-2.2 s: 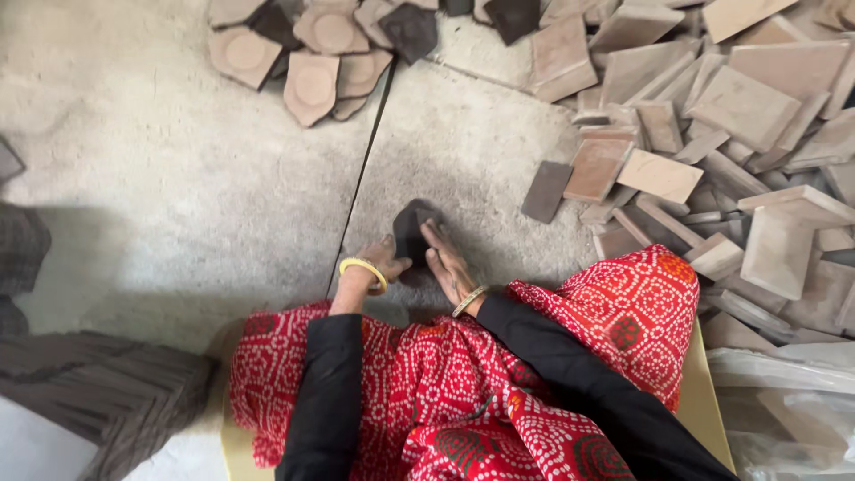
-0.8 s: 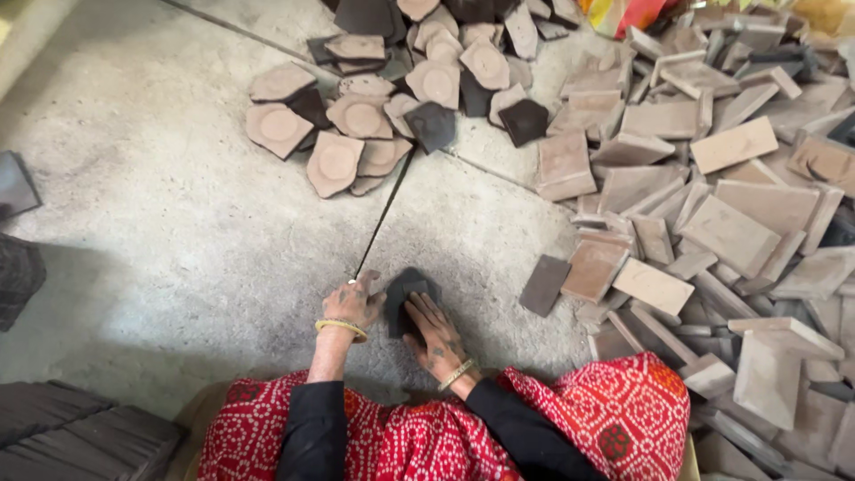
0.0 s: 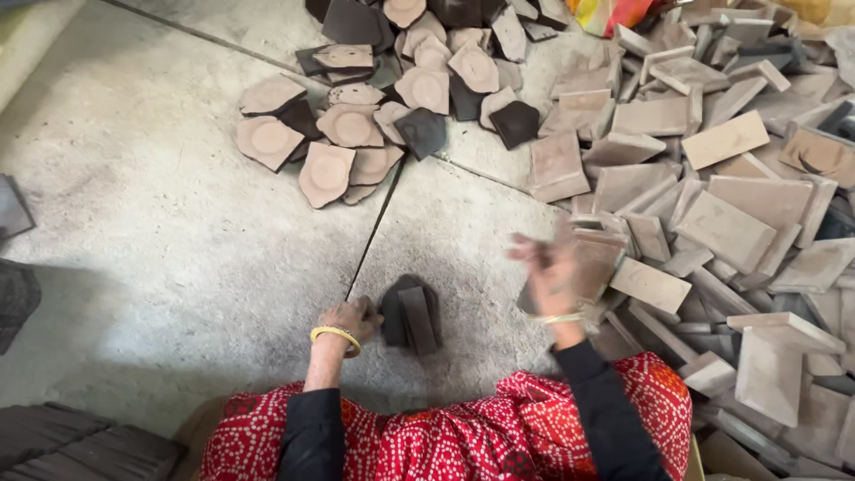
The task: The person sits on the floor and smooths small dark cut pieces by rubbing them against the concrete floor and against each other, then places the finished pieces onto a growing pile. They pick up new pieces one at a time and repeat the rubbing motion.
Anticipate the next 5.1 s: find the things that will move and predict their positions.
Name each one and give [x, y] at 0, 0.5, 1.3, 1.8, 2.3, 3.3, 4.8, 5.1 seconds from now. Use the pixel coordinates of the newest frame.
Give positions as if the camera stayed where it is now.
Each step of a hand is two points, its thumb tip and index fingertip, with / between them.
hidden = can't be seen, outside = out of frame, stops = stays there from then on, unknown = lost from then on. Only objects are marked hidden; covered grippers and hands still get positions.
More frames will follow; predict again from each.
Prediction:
left hand: [379, 318]/[367, 312] [376, 328]/[363, 322] [372, 334]/[361, 329] [372, 331]/[359, 324] [376, 335]/[364, 327] stops
right hand: [527, 251]/[549, 217] [426, 352]/[423, 321] [423, 352]/[420, 326] [423, 343]/[422, 314] [419, 341]/[416, 309] [411, 383]/[391, 344] [483, 271]/[523, 217] [539, 243]/[603, 197]

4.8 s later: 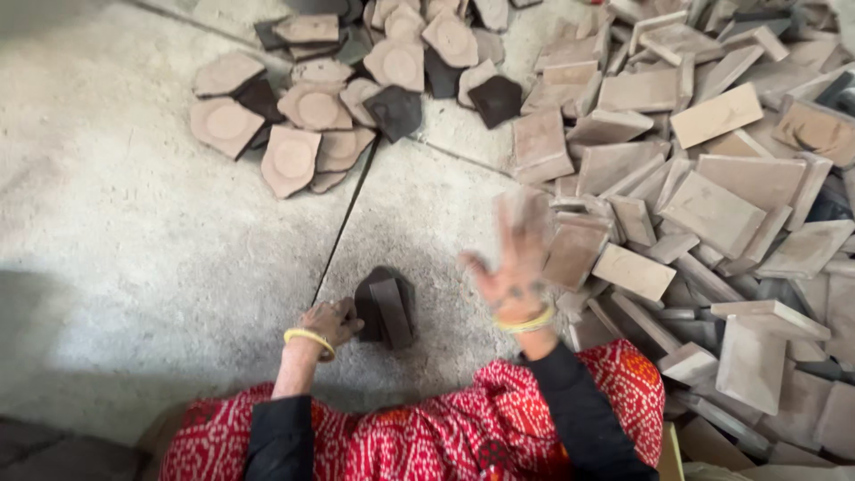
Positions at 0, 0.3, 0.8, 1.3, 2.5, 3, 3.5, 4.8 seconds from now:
left hand: [361, 325]/[348, 316] [358, 326]/[346, 318] [363, 321]/[350, 312] [363, 323]/[351, 313] [362, 323]/[349, 315] [358, 324]/[345, 314] [365, 326]/[353, 316] [392, 295]/[379, 266]
right hand: [461, 259]/[502, 202] [518, 229]/[586, 179] [523, 220]/[571, 175] [514, 227]/[534, 195] [430, 300]/[425, 255] [535, 240]/[545, 227] [519, 245]/[529, 243] [397, 353]/[384, 314]

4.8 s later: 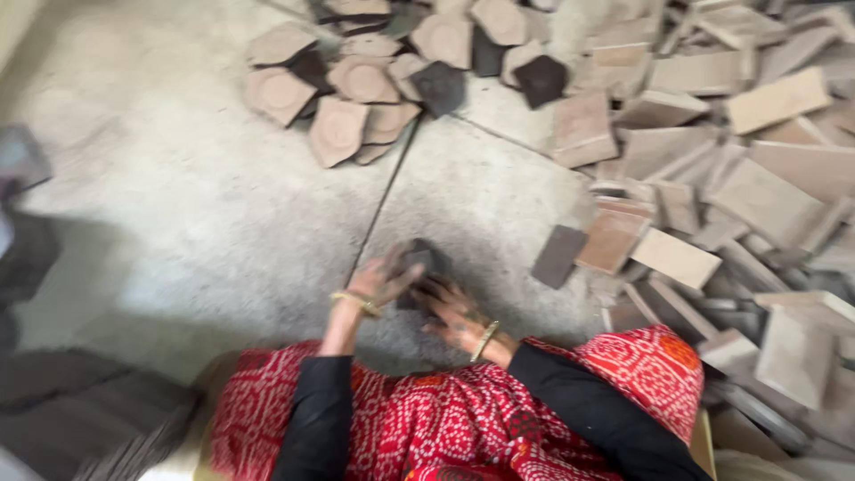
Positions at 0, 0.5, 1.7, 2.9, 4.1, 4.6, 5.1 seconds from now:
dark pointed tile: [418, 271] [422, 269] [413, 283] [430, 259] [422, 269] [419, 276] [428, 268]
small dark rectangular sanding pad: [423, 275] [422, 272] [428, 277] [452, 290] [440, 256] hidden hidden
left hand: [424, 273]/[411, 244] [430, 296]/[425, 291] [410, 287]/[410, 263] [246, 227]/[246, 226] [410, 308]/[400, 292] [402, 304]/[391, 289] [404, 306]/[392, 289]
right hand: [425, 330]/[414, 292] [431, 320]/[423, 296] [427, 306]/[422, 271] [449, 312]/[453, 287] [430, 289]/[433, 254] [417, 286]/[415, 250] [413, 310]/[400, 278]

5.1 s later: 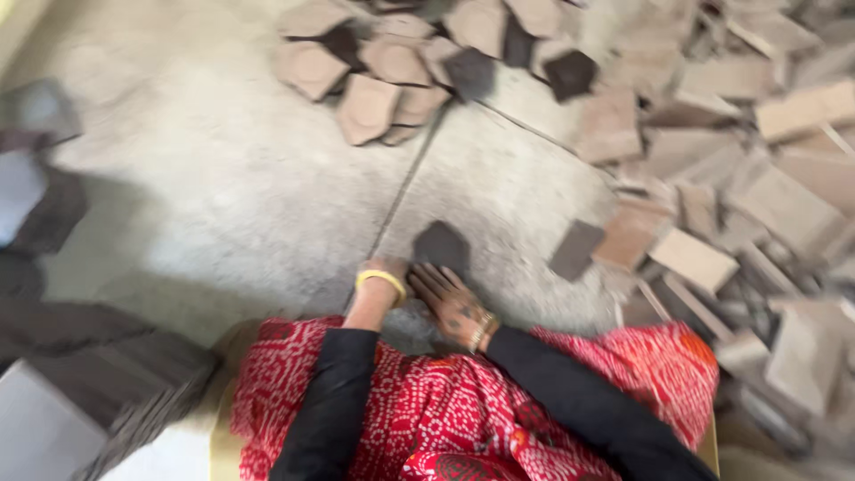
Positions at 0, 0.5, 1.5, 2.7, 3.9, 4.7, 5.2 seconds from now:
small dark rectangular sanding pad: hidden hidden hidden [443, 286] hidden hidden [454, 259]
left hand: [412, 292]/[401, 275] [420, 292]/[404, 264] [412, 299]/[395, 276] [234, 203]/[235, 202] [286, 188]/[289, 189] [260, 188]/[266, 191] [248, 200]/[253, 201]
right hand: [421, 296]/[411, 263] [431, 279]/[416, 249] [416, 275]/[416, 237] [425, 301]/[417, 260] [414, 290]/[409, 252] [421, 308]/[422, 266] [436, 302]/[443, 261]

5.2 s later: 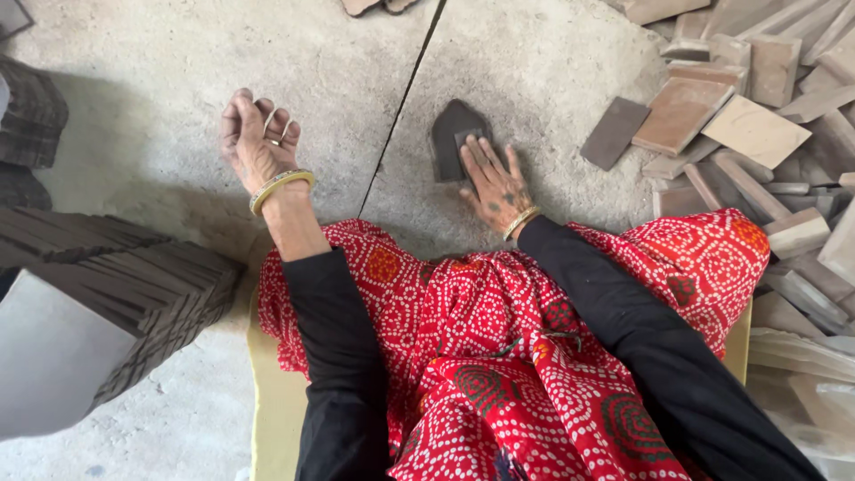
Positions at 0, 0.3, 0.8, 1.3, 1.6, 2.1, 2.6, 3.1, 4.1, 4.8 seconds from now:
small dark rectangular sanding pad: [472, 155] [469, 162] [464, 173] [439, 176] [443, 158] [452, 124] [448, 131] [452, 127] [450, 128] [457, 124]
left hand: [236, 93]/[242, 95] [233, 102]/[243, 102] [261, 95]/[264, 94] [344, 101]/[349, 104] [367, 129]/[365, 123] [380, 143]/[379, 134] [412, 158]/[408, 140] [420, 165]/[419, 146] [426, 164]/[421, 138] [426, 193]/[405, 148]
right hand: [453, 203]/[459, 158] [454, 214]/[452, 170] [474, 219]/[457, 179] [434, 227]/[418, 185] [426, 213]/[412, 184] [457, 147]/[452, 116] [449, 152]/[444, 125] [457, 143]/[451, 124] [446, 148]/[447, 124] [452, 142]/[453, 116]

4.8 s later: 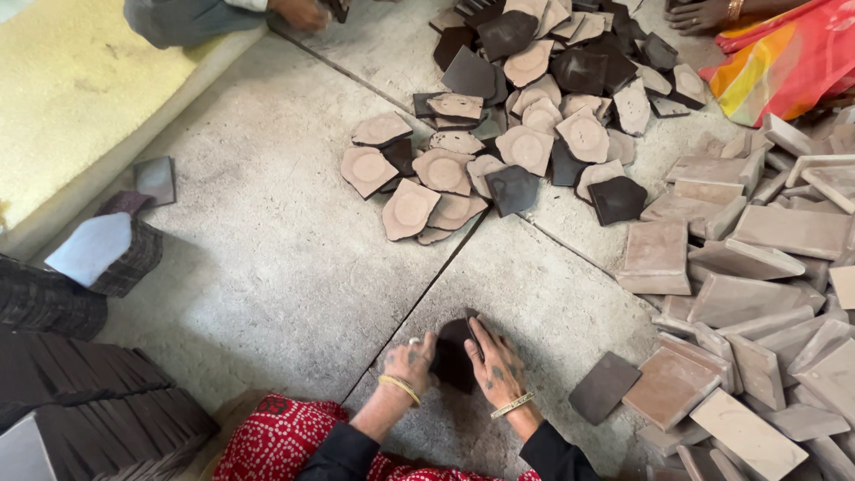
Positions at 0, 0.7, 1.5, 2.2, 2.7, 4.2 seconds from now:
dark pointed tile: [456, 353] [453, 345] [447, 350] [443, 346] [456, 340] [457, 332]
left hand: [435, 384]/[425, 335] [444, 393]/[444, 318] [426, 376]/[436, 315] [430, 370]/[442, 309] [383, 304]/[384, 272] [326, 296]/[329, 299]
right hand: [467, 343]/[474, 319] [468, 342]/[474, 318] [454, 356]/[462, 334] [451, 358]/[460, 331] [445, 379]/[447, 340] [444, 349]/[448, 315]

